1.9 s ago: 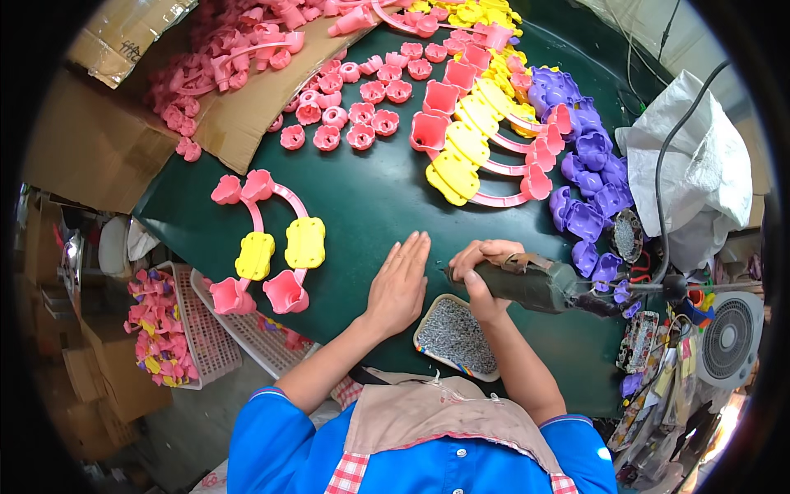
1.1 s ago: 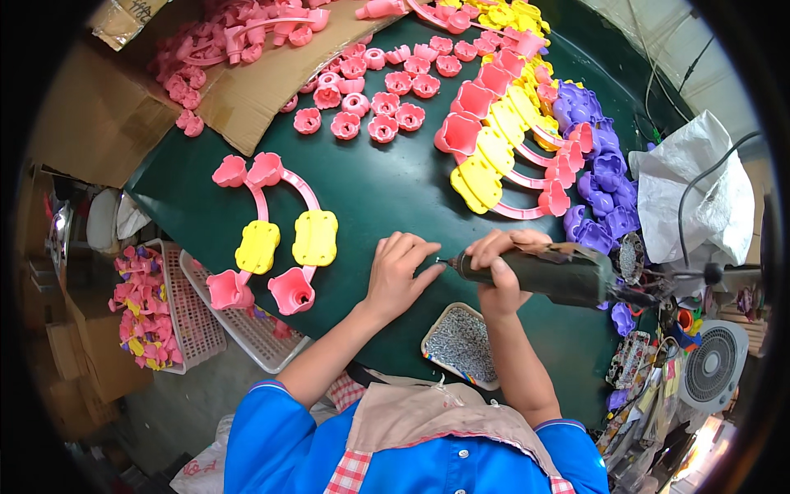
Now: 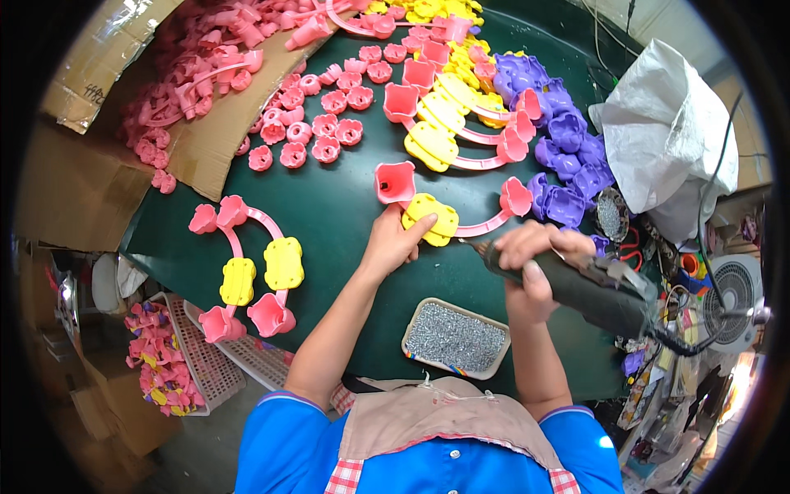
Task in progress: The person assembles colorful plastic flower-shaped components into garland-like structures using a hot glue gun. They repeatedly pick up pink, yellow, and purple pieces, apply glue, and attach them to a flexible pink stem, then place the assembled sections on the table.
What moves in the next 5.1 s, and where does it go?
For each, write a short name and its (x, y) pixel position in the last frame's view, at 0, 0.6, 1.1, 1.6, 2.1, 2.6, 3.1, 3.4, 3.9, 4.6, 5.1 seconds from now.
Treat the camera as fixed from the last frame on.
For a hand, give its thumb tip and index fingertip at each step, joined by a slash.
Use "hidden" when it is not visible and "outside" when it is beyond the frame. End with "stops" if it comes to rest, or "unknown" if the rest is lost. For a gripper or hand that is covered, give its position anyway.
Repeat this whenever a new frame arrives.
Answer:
dark electric screwdriver: (580, 287) (521, 215) (524, 273) (568, 287) (556, 232) (582, 248) (575, 304) (573, 318) (541, 271) (585, 310) (541, 269)
pink flower stem with yellow plate: (431, 219) (432, 220) (432, 222) (436, 221) (436, 221) (436, 221) (436, 221) (436, 221) (449, 219) (439, 228) (438, 226)
left hand: (435, 216)/(424, 215) (443, 222)/(428, 218) (420, 232)/(408, 226) (450, 282)/(449, 273) (447, 351)/(446, 345) (440, 272)/(448, 280) (435, 262)/(449, 266) (441, 262)/(453, 268) (450, 234)/(451, 221) (455, 305)/(456, 295) (435, 253)/(404, 240)
right hand: (526, 263)/(561, 232) (447, 200)/(474, 170) (464, 268)/(483, 237) (521, 278)/(547, 243) (500, 216)/(526, 193) (546, 240)/(574, 202) (547, 311)/(579, 267) (530, 324)/(571, 283) (479, 252)/(509, 231) (538, 320)/(560, 272) (466, 251)/(500, 216)

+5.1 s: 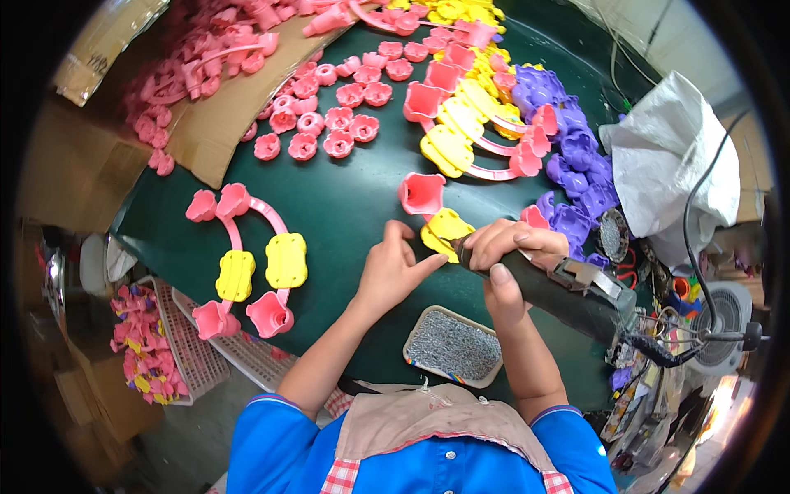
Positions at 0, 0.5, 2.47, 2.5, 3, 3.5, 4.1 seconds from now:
dark electric screwdriver: (558, 289) (557, 268) (582, 375) (582, 376) (574, 361) (578, 321) (580, 354)
pink flower stem with yellow plate: (447, 233) (443, 235) (306, 251) stops
left hand: (441, 260)/(410, 243) (437, 253)/(433, 238) (455, 340)/(458, 332) (455, 340)/(458, 331) (443, 354)/(444, 340) (458, 332)/(457, 325) (463, 321)/(469, 313)
right hand: (486, 265)/(524, 234) (523, 259)/(546, 219) (555, 386)/(577, 345) (557, 385)/(579, 344) (518, 338)/(555, 315) (537, 314)/(559, 285) (538, 351)/(566, 313)

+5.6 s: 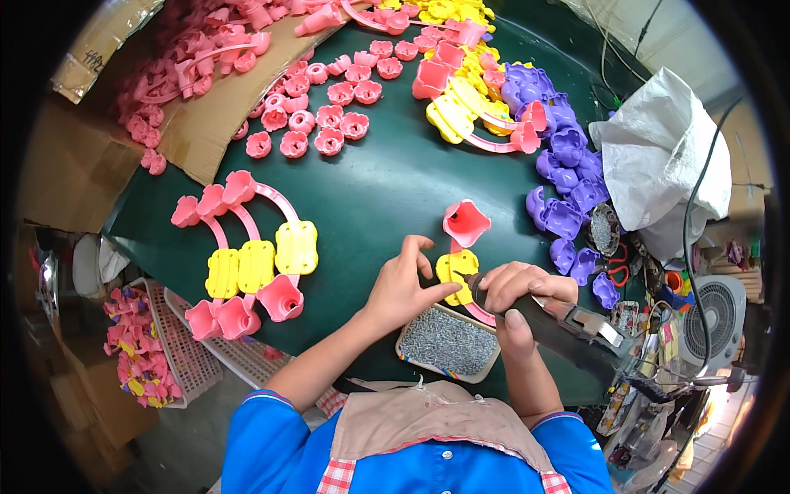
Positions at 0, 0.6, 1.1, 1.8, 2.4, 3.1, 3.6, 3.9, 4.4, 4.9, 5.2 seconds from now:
dark electric screwdriver: (558, 327) (565, 336) (568, 359) (574, 365) (568, 369) (554, 346) (580, 354) (543, 360) (551, 364) (572, 370) (578, 369)
pink flower stem with yellow plate: (458, 275) (463, 280) (463, 279) (463, 279) (463, 279) (467, 276) (385, 254) (331, 253) stops
pink flower stem with yellow plate: (449, 119) (449, 119) (449, 119) (449, 119) (449, 119) (449, 119) (449, 119) (449, 119) (443, 221) (437, 278) (437, 278)
left hand: (455, 288)/(430, 249) (445, 291)/(430, 255) (455, 326)/(455, 320) (457, 345)/(451, 335) (458, 344)/(452, 328) (469, 260)/(459, 259) (374, 261)/(390, 251) (426, 202)/(419, 195) (435, 223)/(423, 221) (456, 344)/(460, 330) (456, 342)/(458, 333)
right hand: (504, 309)/(538, 282) (515, 326)/(543, 295) (524, 358)/(550, 324) (535, 369)/(558, 333) (516, 359)/(549, 331) (505, 324)/(539, 303) (552, 345)/(580, 313) (490, 358)/(513, 333) (497, 357)/(520, 334) (541, 372)/(561, 339) (551, 374)/(569, 341)

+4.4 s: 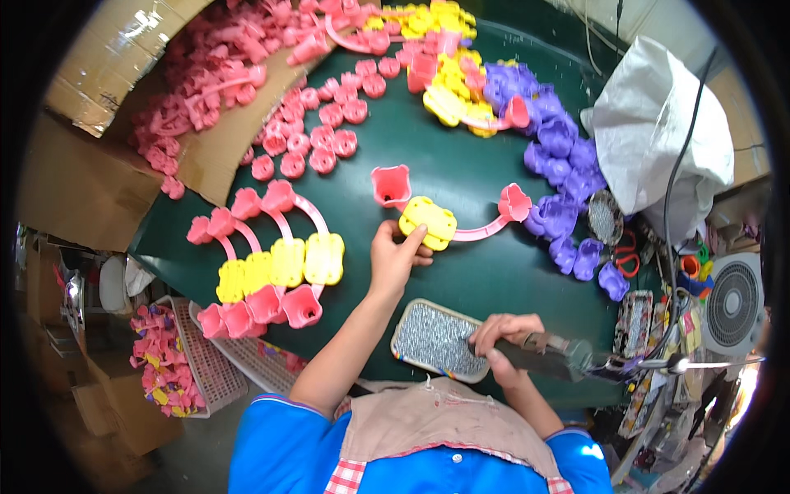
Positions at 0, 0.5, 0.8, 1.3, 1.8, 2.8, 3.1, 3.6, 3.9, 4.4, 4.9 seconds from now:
dark electric screwdriver: (541, 356) (553, 358) (558, 356) (557, 355) (557, 345) (532, 287) (553, 316) (525, 311) (511, 285) (574, 303) (580, 335)
pink flower stem with yellow plate: (427, 222) (422, 277) (422, 277) (422, 277) (422, 277) (424, 272) (425, 269) (425, 270) (435, 273) (443, 265) (438, 263)
left hand: (422, 226)/(414, 226) (450, 342)/(451, 327) (450, 340)/(450, 330) (448, 340)/(448, 331) (448, 329)/(449, 316) (449, 315)/(438, 305) (448, 310)/(448, 301) (430, 288)/(414, 267) (436, 282)/(430, 253) (432, 278)/(418, 258) (482, 317)/(490, 300)
right hand: (484, 351)/(505, 325) (518, 361)/(540, 326) (527, 362)/(549, 327) (524, 360)/(548, 324) (522, 351)/(546, 311) (485, 282)/(509, 257) (517, 326)/(539, 282) (460, 303)/(490, 264) (448, 266)/(472, 240) (529, 288)/(553, 265) (555, 333)/(580, 297)

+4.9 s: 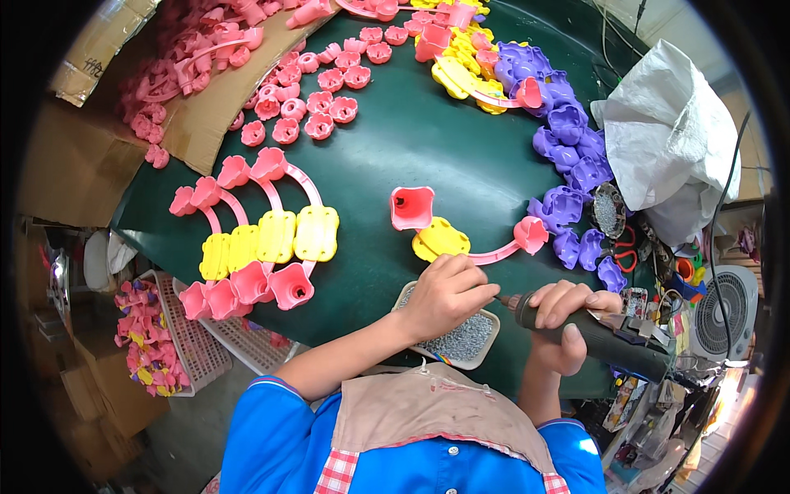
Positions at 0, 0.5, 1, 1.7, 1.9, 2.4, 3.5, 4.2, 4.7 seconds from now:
dark electric screwdriver: (592, 333) (562, 329) (526, 294) (523, 326) (545, 339) (555, 341) (579, 328) (556, 347) (550, 343)
pink flower stem with yellow plate: (442, 242) (442, 242) (446, 245) (442, 244) (442, 244) (442, 244) (427, 226) (348, 222) (348, 222)
pink flower stem with yellow plate: (453, 77) (453, 77) (453, 77) (453, 77) (453, 77) (453, 77) (453, 77) (457, 72) (465, 196)
left hand: (484, 303)/(494, 287) (447, 297)/(449, 288) (442, 261)/(419, 245) (437, 310)/(432, 297) (444, 308)/(441, 299) (448, 313)/(445, 303) (411, 230)/(430, 239) (468, 72)/(435, 79) (442, 203)/(434, 206)
right hand: (568, 330)/(595, 295) (517, 327)/(547, 286) (468, 274)/(500, 246) (469, 320)/(494, 290) (495, 337)/(524, 300) (501, 338)/(529, 301) (548, 323)/(572, 291) (501, 343)/(525, 317) (505, 342)/(526, 313)

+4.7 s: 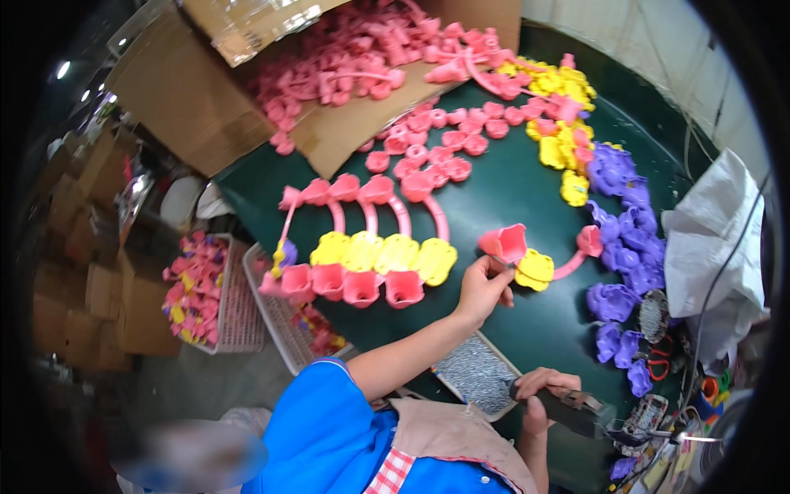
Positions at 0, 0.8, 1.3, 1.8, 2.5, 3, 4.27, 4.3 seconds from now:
dark electric screwdriver: (565, 408) (566, 413) (577, 407) (580, 406) (586, 340) (587, 345) (563, 330) (563, 329)
pink flower stem with yellow plate: (533, 269) (499, 303) (499, 303) (499, 303) (505, 299) (504, 292) (507, 307) (506, 306)
left hand: (513, 271)/(506, 272) (480, 319)/(474, 294) (488, 370)/(492, 360) (487, 363)/(490, 357) (504, 327)/(504, 321) (501, 316)/(502, 307) (507, 313)/(489, 297) (507, 311)/(489, 301)
right hand: (528, 396)/(554, 377) (526, 396)/(556, 377) (551, 403)/(579, 380) (552, 397)/(581, 374) (551, 321)/(578, 306) (546, 321)/(581, 302) (521, 306)/(550, 290) (517, 305)/(546, 289)

